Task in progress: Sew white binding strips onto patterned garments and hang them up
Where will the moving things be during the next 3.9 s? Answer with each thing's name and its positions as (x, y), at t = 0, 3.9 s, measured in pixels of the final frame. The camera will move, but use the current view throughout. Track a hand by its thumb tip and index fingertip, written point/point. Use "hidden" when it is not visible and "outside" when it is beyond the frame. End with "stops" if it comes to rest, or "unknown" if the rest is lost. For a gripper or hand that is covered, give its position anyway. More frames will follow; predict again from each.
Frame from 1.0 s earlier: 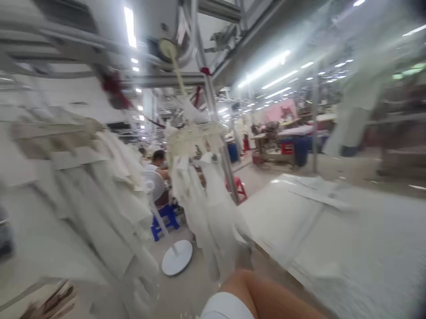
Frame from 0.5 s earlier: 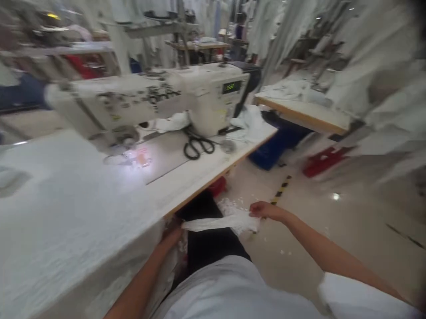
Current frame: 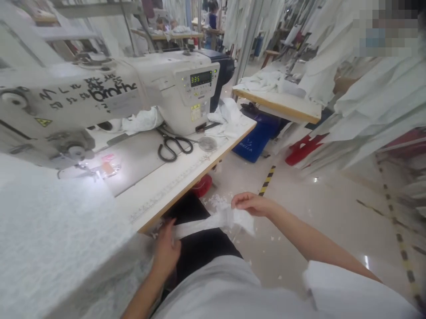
white leopard-print garment: (47, 226) (34, 273)
white binding strip: (213, 222) (193, 234)

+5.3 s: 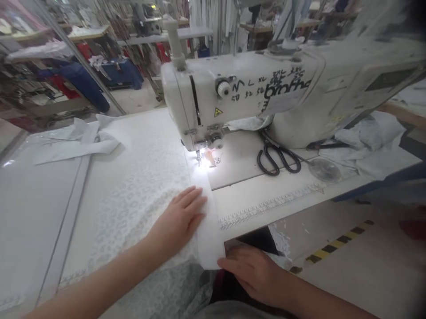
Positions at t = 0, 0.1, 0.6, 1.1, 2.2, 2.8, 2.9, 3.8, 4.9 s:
white leopard-print garment: (146, 204) (144, 203) (141, 193) (151, 216) (153, 211) (152, 209) (152, 210) (138, 197) (137, 148)
white binding strip: (210, 222) (208, 222) (204, 211) (208, 210) (214, 224) (213, 222) (214, 222) (206, 212) (185, 153)
left hand: (201, 214)/(207, 199) (202, 220)/(207, 201) (199, 199)/(200, 181) (197, 181)/(197, 165) (226, 312)/(240, 306) (223, 309)/(240, 303) (221, 312)/(239, 306) (196, 211)/(198, 193) (189, 174)/(197, 168)
right hand: (234, 269)/(218, 267) (230, 270)/(218, 271) (216, 223)/(211, 234) (217, 200)/(204, 201) (240, 303)/(244, 311) (240, 298)/(244, 308) (247, 296)/(247, 301) (229, 261)/(223, 274) (205, 174)/(199, 175)

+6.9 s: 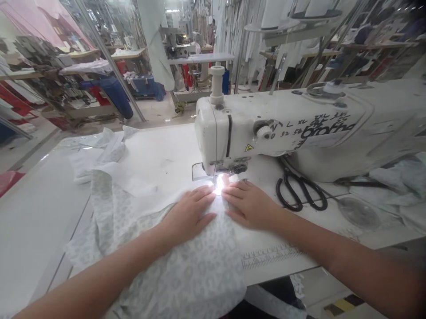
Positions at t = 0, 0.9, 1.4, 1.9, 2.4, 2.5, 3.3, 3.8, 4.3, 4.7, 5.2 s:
white leopard-print garment: (170, 248) (166, 250) (174, 240) (110, 297) (105, 312) (106, 313) outside (114, 314) (116, 290) (111, 279) outside
white binding strip: (176, 195) (163, 195) (161, 189) (134, 240) (141, 259) (143, 261) (150, 269) (160, 271) (155, 245) (144, 231) (161, 267)
black scissors: (298, 186) (290, 177) (292, 183) outside outside outside outside outside (277, 284) (296, 185) (296, 185)
left hand: (214, 214)/(219, 196) (212, 202)/(216, 187) (204, 171)/(202, 169) (224, 281)/(215, 283) (233, 311)/(229, 305) outside/(234, 307) (214, 313)/(208, 309) outside (211, 265)/(211, 258) (209, 272)/(205, 261) (227, 312)/(228, 295)
right hand: (227, 212)/(222, 201) (274, 190)/(270, 186) (299, 192)/(305, 190) outside outside outside outside outside (277, 318)/outside (258, 280)/(242, 256) outside/(244, 297)

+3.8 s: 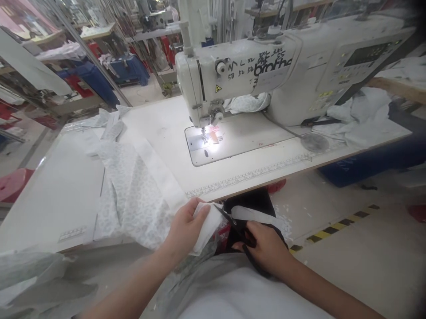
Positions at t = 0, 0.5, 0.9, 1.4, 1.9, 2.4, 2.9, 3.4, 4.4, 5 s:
white leopard-print garment: (143, 199) (141, 195) (133, 190) (133, 190) (134, 217) (124, 231) hidden (181, 288) (166, 213) (187, 185)
white binding strip: (166, 182) (161, 173) (152, 166) (166, 171) (179, 202) (185, 199) (183, 228) hidden hidden hidden
white binding strip: (258, 217) (258, 217) (258, 217) (258, 217) (258, 217) (258, 217) (258, 217) (258, 217) (258, 217) (239, 209)
black scissors: (241, 230) (251, 194) (266, 130) stops
left hand: (210, 203)/(211, 210) (202, 182)/(203, 183) (201, 188)/(199, 184) (211, 193)/(211, 185) (234, 269)/(238, 269) (202, 245)/(203, 251) unknown
right hand: (237, 240)/(250, 241) (247, 205)/(259, 204) (232, 182)/(222, 174) (221, 191)/(218, 179) (222, 249)/(228, 237) (217, 215)/(231, 231) (228, 251)/(215, 260) (224, 233)/(225, 237) (209, 255)/(221, 255) (242, 210)/(239, 205)

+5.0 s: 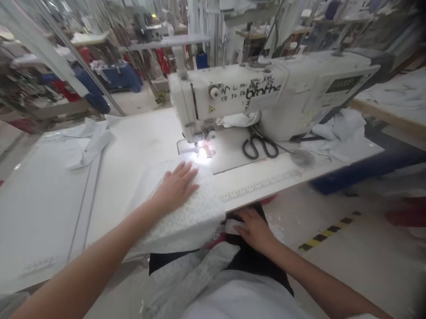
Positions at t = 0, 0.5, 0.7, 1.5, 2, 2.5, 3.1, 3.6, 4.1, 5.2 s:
white leopard-print garment: (180, 208) (177, 215) (177, 215) (173, 220) (174, 220) (174, 207) (175, 207) (169, 203) (169, 204) (175, 203)
white binding strip: (234, 227) (238, 267) (202, 238) (209, 195) (208, 197) (205, 191) (207, 192) (202, 189) (202, 190) (218, 194)
left hand: (198, 183)/(198, 169) (216, 245)/(250, 229) (194, 200)/(202, 192) (197, 159)/(196, 165) (196, 164)/(196, 170) (196, 159)/(195, 164) (203, 174)/(206, 166) (200, 170)/(202, 159) (198, 172)/(201, 162) (193, 173)/(192, 161)
right hand: (238, 229)/(234, 223) (242, 254)/(247, 262) (221, 255)/(225, 257) (222, 226)/(217, 229) unknown

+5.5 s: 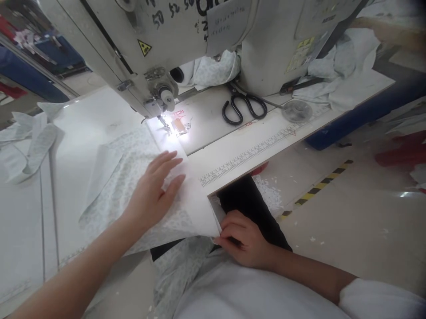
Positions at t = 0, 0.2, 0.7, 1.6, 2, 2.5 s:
white leopard-print garment: (133, 191) (134, 192) (126, 194) (115, 201) (121, 185) (124, 190)
white binding strip: (190, 186) (192, 186) (188, 190) (182, 201) (175, 183) (176, 178)
left hand: (181, 176)/(183, 162) (189, 186)/(188, 169) (183, 191)/(184, 173) (179, 197)/(182, 174) (173, 170)/(172, 153) (161, 140)/(159, 131)
right hand: (219, 238)/(223, 245) (222, 238)/(227, 249) (222, 241)/(208, 243) (201, 255)/(199, 261) (192, 201)/(191, 216) (176, 162)/(176, 171)

